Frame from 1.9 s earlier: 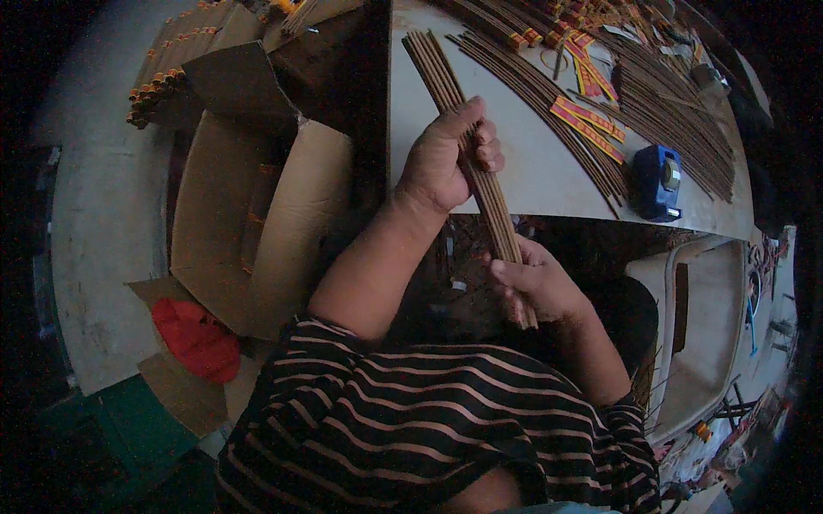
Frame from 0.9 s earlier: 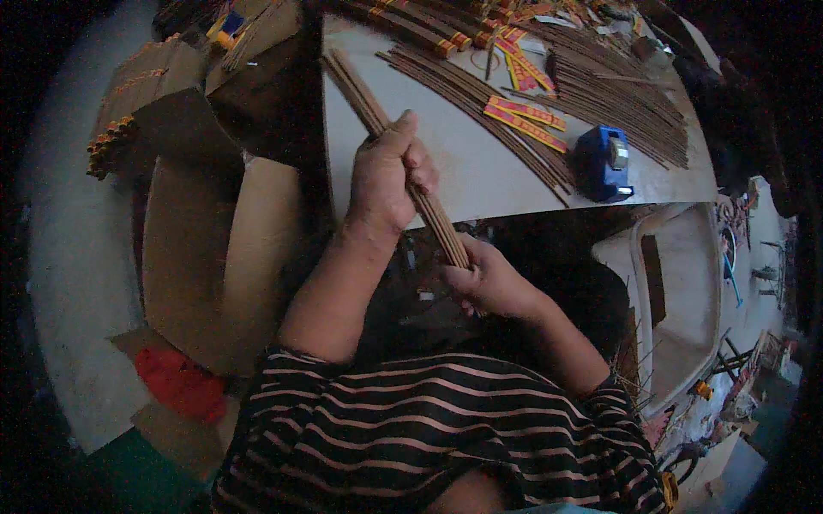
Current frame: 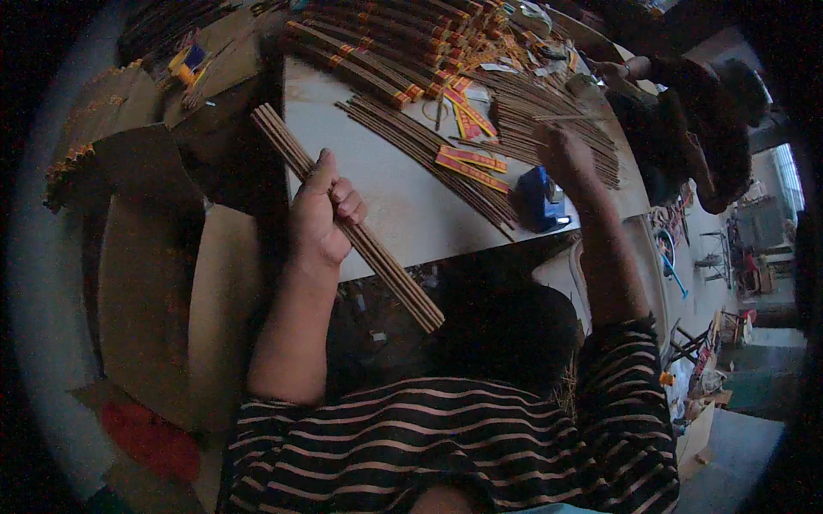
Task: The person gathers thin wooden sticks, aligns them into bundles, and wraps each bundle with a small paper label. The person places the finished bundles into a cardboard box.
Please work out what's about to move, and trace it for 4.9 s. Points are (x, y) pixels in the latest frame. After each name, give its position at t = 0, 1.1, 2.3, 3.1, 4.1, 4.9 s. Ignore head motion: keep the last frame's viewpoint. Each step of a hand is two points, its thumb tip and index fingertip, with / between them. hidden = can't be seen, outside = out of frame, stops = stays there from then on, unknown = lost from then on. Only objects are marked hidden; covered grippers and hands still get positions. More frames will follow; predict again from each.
bundle of thin wooden sticks: (347, 224) (366, 222) (330, 177) (389, 131) (347, 219) (341, 247)
left hand: (323, 151)/(328, 182) (351, 156)/(350, 185) (337, 152)/(349, 156) (436, 146)/(419, 136) (351, 171)/(347, 190) (318, 170)/(319, 183)
right hand: (544, 148)/(540, 135) (575, 143)/(568, 133) (359, 212)/(349, 172) (361, 197)/(366, 153) (371, 291)/(381, 270) (363, 320)/(375, 308)

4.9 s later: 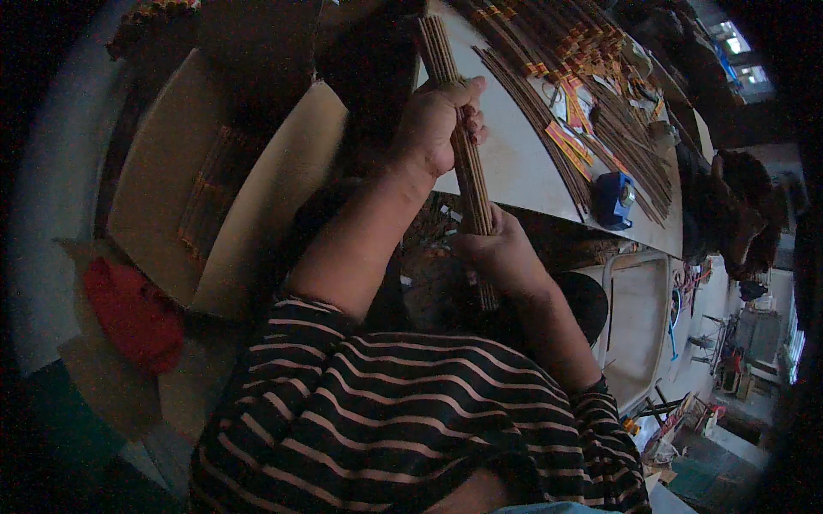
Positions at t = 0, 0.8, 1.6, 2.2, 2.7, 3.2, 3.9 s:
bundle of thin wooden sticks: (465, 157) (470, 162) (471, 160) (463, 140) (452, 128) (426, 112) (455, 123)
left hand: (477, 82)/(468, 95) (478, 83)/(468, 98) (481, 90)/(469, 101) (484, 94)/(470, 109) (470, 79)/(458, 108) (416, 50)/(414, 75) (465, 71)/(452, 94)
right hand: (453, 235)/(466, 228) (459, 250)/(466, 239) (457, 237)/(468, 231) (459, 225)/(472, 215) (479, 190)/(483, 183) (512, 215)/(515, 212) (534, 158)/(546, 145)

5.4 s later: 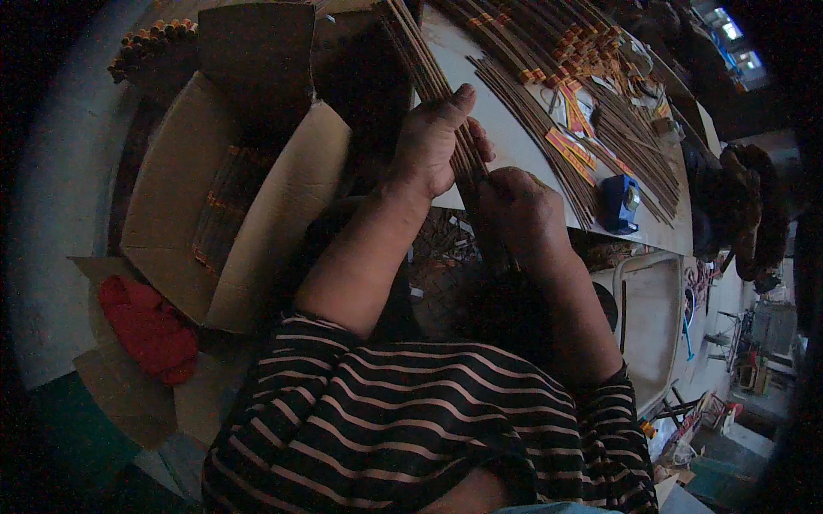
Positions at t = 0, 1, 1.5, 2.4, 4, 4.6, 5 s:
bundle of thin wooden sticks: (460, 139) (425, 121) (434, 131) (438, 126) (371, 108) (448, 132) (425, 125)
left hand: (466, 88)/(468, 113) (412, 64)/(410, 88) (433, 67)/(428, 98) (448, 80)/(447, 103) (349, 56)/(357, 74) (452, 82)/(446, 112) (416, 63)/(420, 96)
right hand: (485, 191)/(494, 182) (562, 171)/(569, 166) (459, 218)/(474, 213) (475, 188)/(490, 181) (581, 229)/(583, 216) (467, 195)/(457, 192) (463, 199)/(483, 196)

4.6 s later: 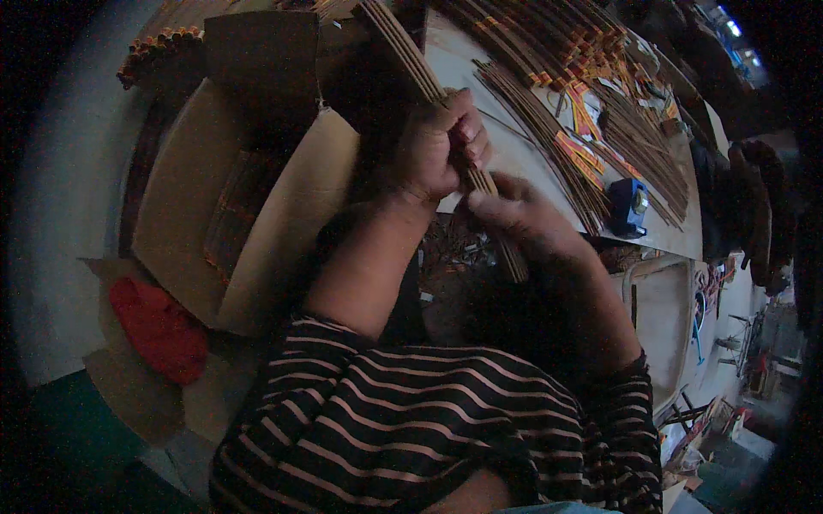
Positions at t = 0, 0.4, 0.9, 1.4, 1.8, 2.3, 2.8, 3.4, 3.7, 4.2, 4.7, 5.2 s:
bundle of thin wooden sticks: (457, 139) (434, 131) (500, 100) (545, 100) (532, 90) (528, 115) (542, 113) (585, 202) (646, 231) (589, 135) (601, 128) (615, 176)
left hand: (460, 89)/(454, 118) (423, 69)/(428, 102) (563, 67)/(540, 102) (605, 128)/(584, 131) (587, 108)/(570, 110) (583, 140)/(564, 147) (607, 149)/(575, 150) (593, 272)/(589, 255) (571, 291)/(584, 240) (562, 183)/(572, 141) (562, 176)/(563, 143) (546, 219)/(541, 199)
right hand: (475, 201)/(466, 198) (472, 205)/(492, 202) (486, 186)/(504, 177) (491, 172)/(494, 147) (489, 166)/(496, 155) (483, 179)/(489, 169) (492, 232)/(502, 217) (624, 302)/(615, 211) (646, 255)/(630, 263) (556, 121)/(556, 128) (574, 100)/(573, 115) (648, 117)/(641, 137)

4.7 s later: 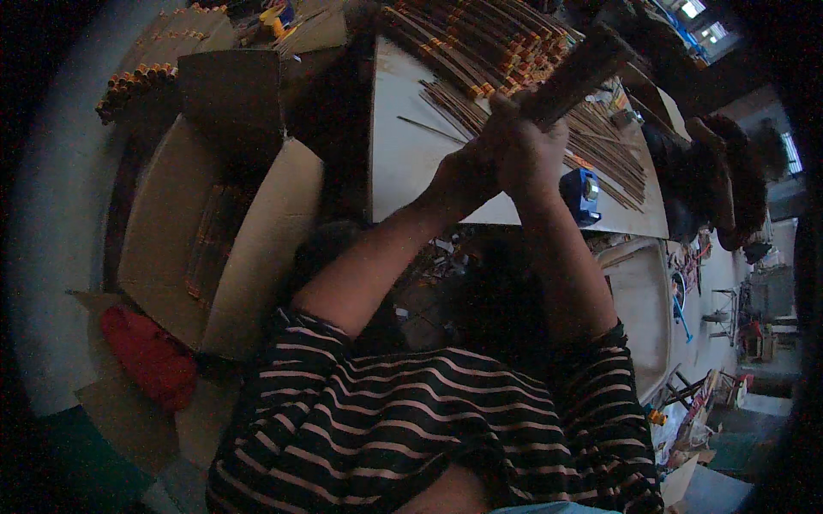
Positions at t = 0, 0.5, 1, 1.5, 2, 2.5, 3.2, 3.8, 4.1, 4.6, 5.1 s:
bundle of thin wooden sticks: (530, 122) (549, 163) (437, 148) (437, 146) (442, 145) (441, 143) (453, 164) (474, 262) (468, 298) (464, 311) (465, 316)
red and yellow paper label: (529, 152) (529, 152) (529, 152) (521, 143) (521, 143) (524, 134) (518, 200) (496, 323) (475, 329) (463, 340) (467, 329)
left hand: (504, 174)/(501, 143) (495, 215)/(488, 198) (468, 188)/(451, 193) (468, 186)/(451, 189) (470, 186)/(453, 192) (469, 185)/(453, 191) (490, 189)/(483, 191) (480, 327)/(463, 319) (465, 355)/(457, 331) (449, 364)/(447, 325) (447, 357)/(447, 321)
right hand: (495, 101)/(498, 114) (566, 101)/(563, 120) (532, 149)/(534, 149) (526, 158)/(531, 156) (523, 149)/(527, 148) (532, 137)/(535, 136) (498, 219)/(499, 205) (500, 324)/(498, 326) (493, 341)/(488, 341) (476, 346)/(477, 337) (473, 340)/(474, 335)

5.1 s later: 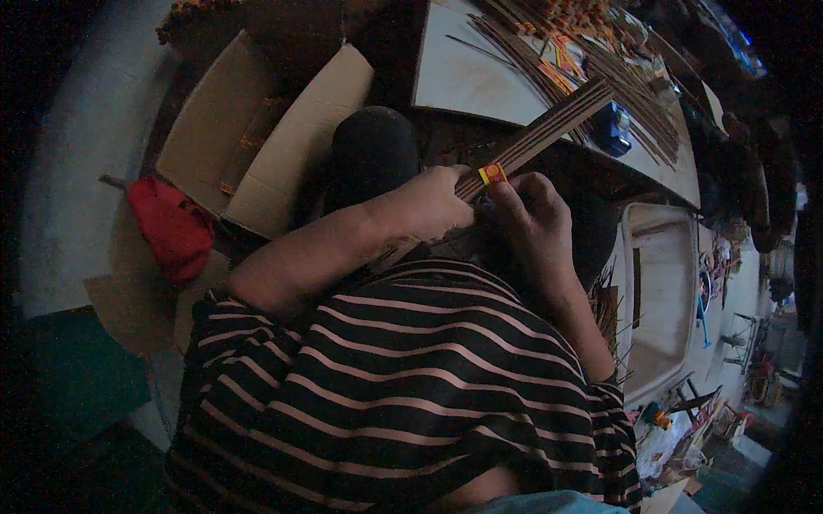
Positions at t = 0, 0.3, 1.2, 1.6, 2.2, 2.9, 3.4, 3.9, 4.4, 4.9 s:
bundle of thin wooden sticks: (491, 173) (488, 177) (487, 171) (484, 159) (489, 215) (492, 210) (492, 215) (491, 220) (500, 220) (500, 215)
red and yellow paper label: (492, 175) (486, 180) (481, 165) (489, 144) (478, 217) (482, 212) (484, 215) (484, 219) (490, 224) (483, 225)
left hand: (470, 217)/(473, 192) (469, 219)/(472, 194) (481, 217)/(470, 211) (491, 197)/(482, 190) (478, 251)/(475, 231) (481, 250)/(477, 227) (479, 250)/(476, 231) (483, 253)/(478, 232) (478, 212)/(473, 251) (475, 207)/(458, 258)
right hand: (497, 186)/(499, 190) (490, 185)/(493, 193) (487, 169)/(484, 169) (497, 144)/(491, 153) (480, 222)/(484, 215) (482, 216)/(486, 209) (483, 218)/(487, 211) (482, 225)/(487, 214) (484, 231)/(489, 214) (486, 235)/(492, 208)

